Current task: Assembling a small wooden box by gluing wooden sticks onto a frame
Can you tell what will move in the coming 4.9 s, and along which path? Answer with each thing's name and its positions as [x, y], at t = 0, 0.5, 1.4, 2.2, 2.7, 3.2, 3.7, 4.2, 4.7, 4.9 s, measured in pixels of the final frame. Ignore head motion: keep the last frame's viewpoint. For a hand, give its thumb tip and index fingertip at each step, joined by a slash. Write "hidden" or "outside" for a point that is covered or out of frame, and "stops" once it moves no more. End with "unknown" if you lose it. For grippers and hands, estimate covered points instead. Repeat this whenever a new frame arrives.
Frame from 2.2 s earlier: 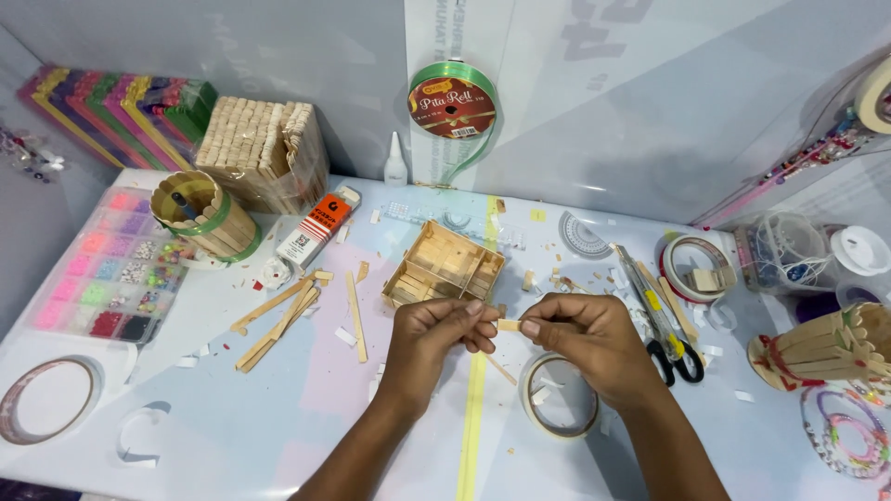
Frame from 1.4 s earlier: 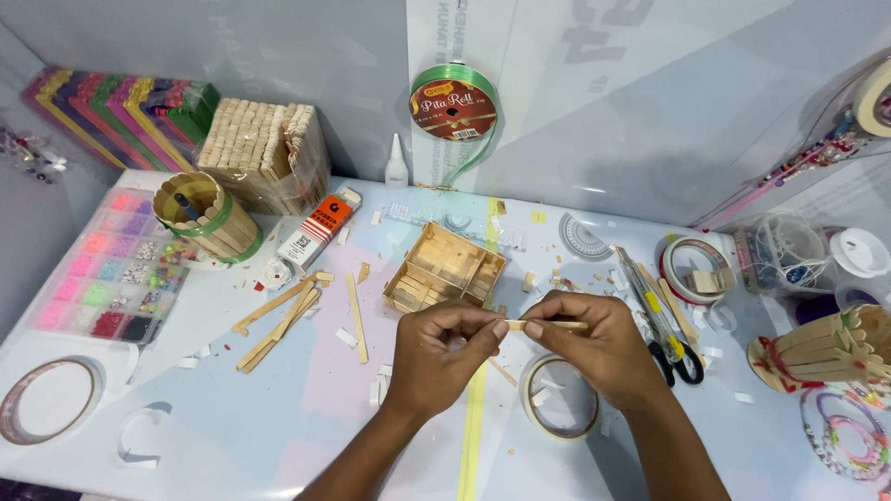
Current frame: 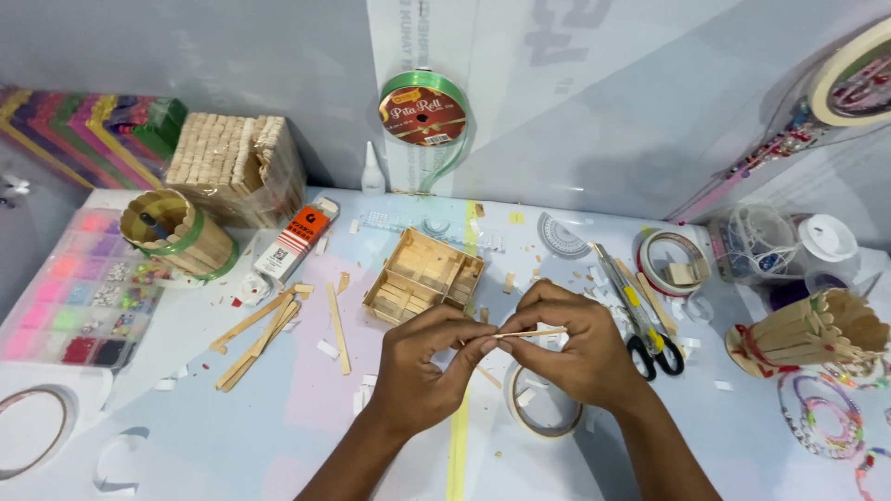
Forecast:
small flat wooden stick: [521, 334] [495, 298] [502, 302] [498, 299] [529, 333] [536, 343] stops
black-handled scissors: [640, 327] [634, 325] [651, 345] [622, 368] [544, 400] [532, 390] stops
left hand: [493, 341]/[496, 328] [464, 313]/[468, 309] [471, 316]/[477, 319] [469, 313]/[473, 311] [503, 340]/[504, 340] [511, 349]/[510, 351] stops
right hand: [500, 342]/[498, 335] [643, 332]/[646, 319] [660, 355]/[648, 347] [627, 404]/[614, 364] [547, 422]/[521, 407] [528, 416]/[512, 395] stops

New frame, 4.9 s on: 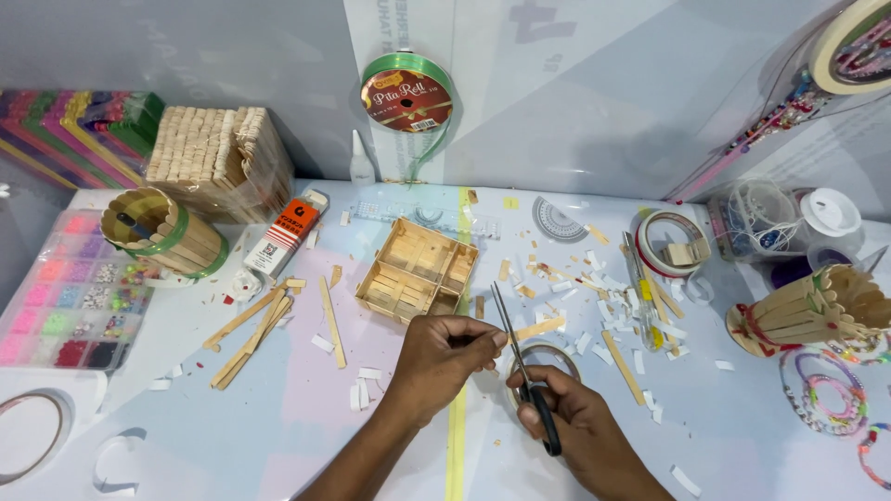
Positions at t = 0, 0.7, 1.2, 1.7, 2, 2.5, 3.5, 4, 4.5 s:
small flat wooden stick: [530, 331] [535, 345] [536, 351] [513, 358] [507, 350] [512, 336] [516, 344] [494, 319] [472, 312]
black-handled scissors: [526, 380] [532, 393] [531, 400] [529, 403] [541, 386] [594, 322] [583, 315] stops
left hand: [506, 337]/[507, 338] [514, 350]/[512, 352] [516, 354]/[514, 358] [514, 357]/[514, 358] [513, 344]/[514, 346] [512, 340]/[514, 339] [516, 346]/[508, 313] [492, 327]/[491, 314] [468, 310]/[477, 311]
right hand: [518, 405]/[508, 387] [520, 414]/[515, 402] [517, 409]/[515, 411] [509, 420]/[512, 420] [527, 409]/[522, 398] [590, 347]/[609, 335] [521, 351]/[527, 360] [508, 328]/[508, 335] [494, 339]/[494, 336]

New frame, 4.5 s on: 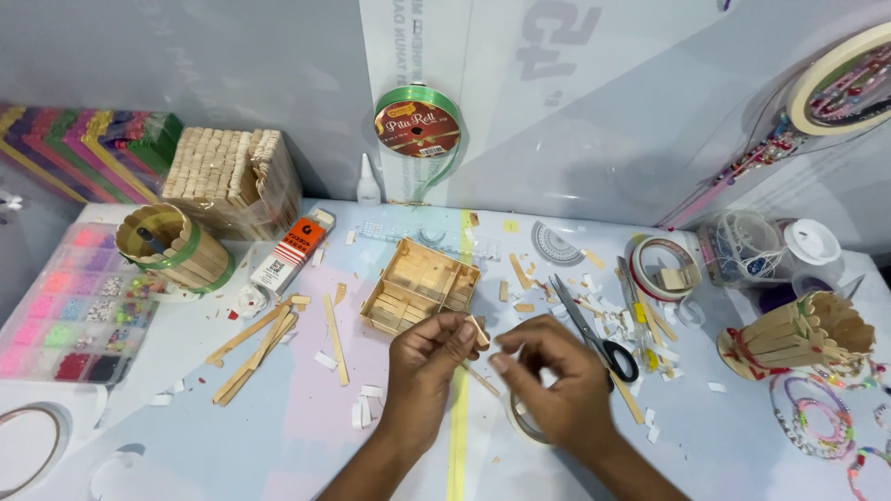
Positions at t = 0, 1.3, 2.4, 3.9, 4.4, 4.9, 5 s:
small flat wooden stick: [477, 331] [475, 369] [486, 372] [490, 375] stops
clear and yellow utility knife: [639, 315] [639, 297] [527, 399] [521, 388] stops
left hand: [473, 329]/[482, 330] [472, 363]/[483, 366] [483, 367]/[493, 371] [491, 371]/[498, 376] stops
right hand: [499, 358]/[498, 354] [649, 310]/[654, 304] [541, 414]/[529, 372] [534, 402]/[526, 366] stops

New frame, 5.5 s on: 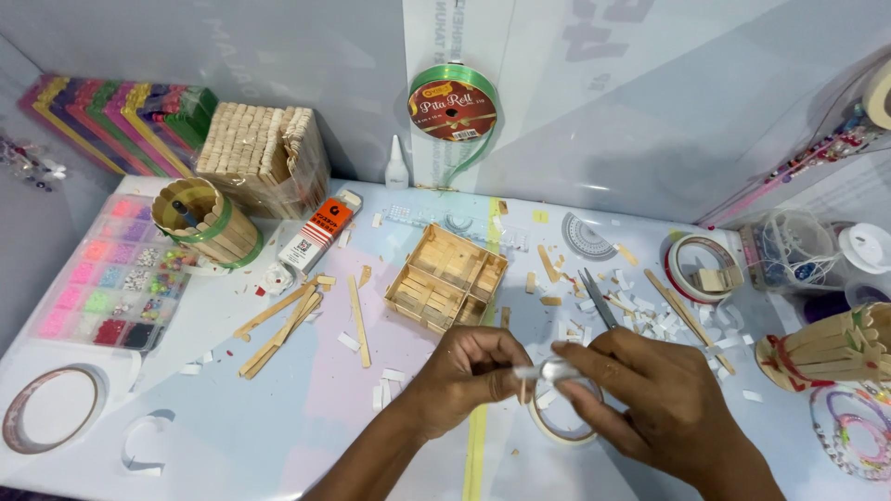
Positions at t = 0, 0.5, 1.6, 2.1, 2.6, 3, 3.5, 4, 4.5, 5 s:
small flat wooden stick: [523, 385] [541, 384] [548, 393] [527, 376] [526, 378] [524, 374] [527, 373] [530, 376] stops
clear and yellow utility knife: [555, 370] [582, 360] [585, 379] [562, 393] [558, 395] [555, 390] [556, 386] [559, 386] [557, 381] [558, 378]
left hand: [527, 382]/[530, 384] [543, 379]/[545, 381] [555, 386]/[552, 390] [530, 368]/[530, 375] [529, 372]/[530, 377] [528, 367]/[529, 375] [532, 364]/[529, 373] [532, 371]/[531, 375] stops
right hand: [564, 382]/[557, 348] [586, 372]/[576, 341] [560, 405]/[547, 367] [555, 406]/[559, 366] [551, 404]/[557, 371] [546, 398]/[559, 367] [547, 395]/[560, 363] [549, 395]/[562, 364] [548, 390]/[561, 359] [548, 387]/[561, 356]

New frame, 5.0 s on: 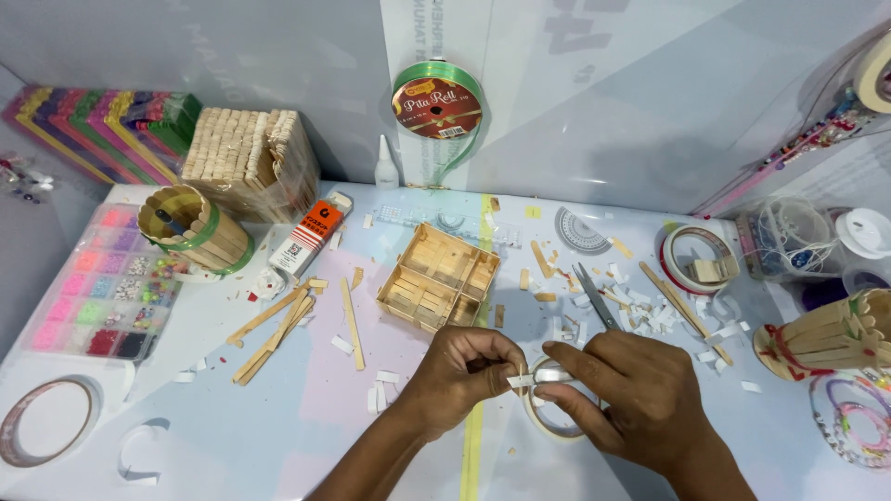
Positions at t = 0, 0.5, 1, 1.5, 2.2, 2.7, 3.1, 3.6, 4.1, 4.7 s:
small flat wooden stick: [521, 379] [531, 395] [522, 374] [523, 379] [524, 385] [520, 381] [515, 377] [521, 362] [527, 366] [523, 355]
clear and yellow utility knife: [548, 376] [593, 346] [562, 370] [552, 374] [553, 371] [621, 329] [576, 350] [594, 367] [578, 367] [568, 363]
left hand: [524, 370]/[522, 375] [534, 386]/[534, 394] [523, 364]/[526, 362] [525, 369]/[525, 376] [529, 378]/[531, 377] [523, 374]/[522, 376] [518, 370]/[522, 381] [521, 355]/[524, 362] [529, 360]/[528, 367] [525, 351]/[524, 352]
right hand: [539, 385]/[551, 353] [588, 355]/[587, 322] [549, 380]/[551, 352] [540, 384]/[550, 355] [545, 383]/[555, 349] [614, 339]/[615, 312] [566, 362]/[567, 334] [539, 391]/[539, 336] [526, 390]/[528, 342] [525, 374]/[525, 332]

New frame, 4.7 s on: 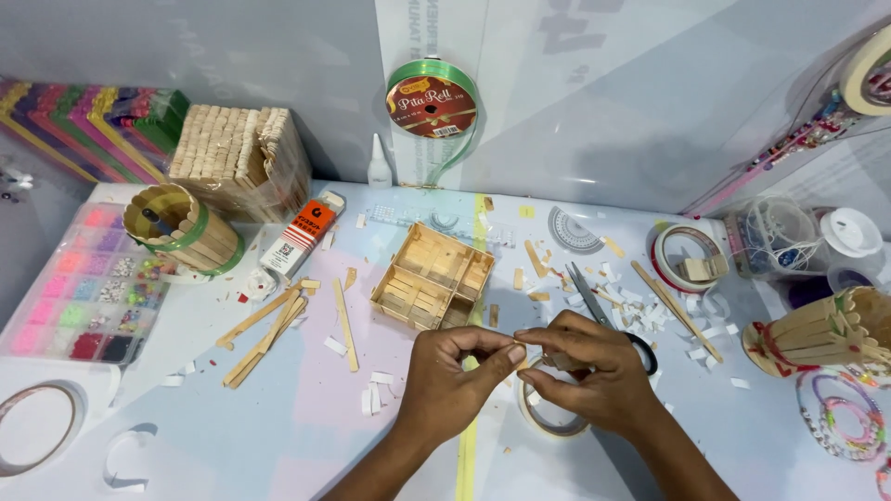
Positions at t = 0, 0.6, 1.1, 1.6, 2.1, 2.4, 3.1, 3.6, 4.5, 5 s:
small flat wooden stick: [519, 355] [520, 354] [520, 372] [515, 376] [512, 363] [512, 364] [511, 363] [513, 370] [517, 374] [524, 376]
clear and yellow utility knife: [564, 362] [565, 361] [561, 378] [564, 388] [554, 377] [547, 380] [543, 375] [544, 369] [545, 363] [595, 364]
left hand: [521, 350]/[519, 351] [521, 350]/[523, 348] [522, 366]/[532, 367] [519, 374]/[540, 368] [516, 357]/[518, 367] [516, 356]/[517, 366] [516, 355]/[516, 365] [519, 363]/[520, 366] [522, 369]/[521, 373] [524, 373]/[525, 380]
right hand: [521, 374]/[521, 331] [520, 370]/[521, 329] [514, 396]/[518, 344] [506, 399]/[517, 349] [543, 389]/[543, 341] [534, 390]/[541, 346] [529, 383]/[541, 340] [532, 378]/[541, 334] [531, 370]/[546, 328] [550, 373]/[542, 338]

